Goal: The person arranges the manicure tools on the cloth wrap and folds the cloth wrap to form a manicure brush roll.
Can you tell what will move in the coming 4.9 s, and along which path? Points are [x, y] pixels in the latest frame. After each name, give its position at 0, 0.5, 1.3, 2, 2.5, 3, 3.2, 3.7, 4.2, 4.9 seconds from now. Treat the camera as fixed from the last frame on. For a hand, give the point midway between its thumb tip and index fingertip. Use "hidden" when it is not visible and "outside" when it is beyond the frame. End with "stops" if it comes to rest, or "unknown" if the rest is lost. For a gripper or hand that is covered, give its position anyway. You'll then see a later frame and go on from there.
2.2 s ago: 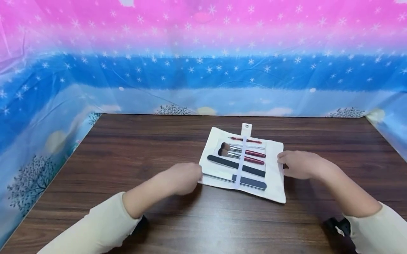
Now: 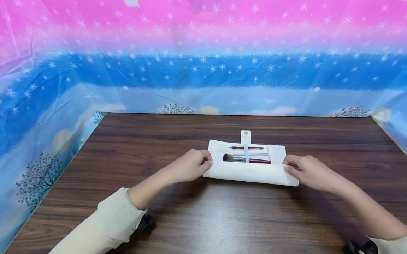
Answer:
white cloth wrap with manicure tools: [249, 163] [248, 163] [248, 163] [248, 162] [248, 162] [248, 165] [249, 173] [252, 189] stops
left hand: [208, 163] [207, 160] [207, 162] [216, 166] [215, 171] [215, 173] [215, 178] [216, 177] [216, 170] [221, 168]
right hand: [276, 166] [272, 165] [273, 163] [268, 178] [268, 177] [270, 175] [272, 181] [274, 185] [272, 177] [273, 179]

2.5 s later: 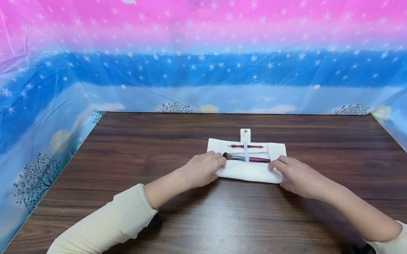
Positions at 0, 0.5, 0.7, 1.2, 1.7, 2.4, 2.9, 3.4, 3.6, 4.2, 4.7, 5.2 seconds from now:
white cloth wrap with manicure tools: [247, 161] [248, 164] [249, 172] [251, 188] [251, 185] stops
left hand: [214, 171] [214, 172] [214, 177] [215, 176] [215, 169] [220, 167] [235, 182] stops
right hand: [267, 176] [270, 174] [272, 180] [273, 184] [272, 176] [273, 177] [266, 170] [244, 159] [245, 166] [246, 175] [242, 182] [243, 181]

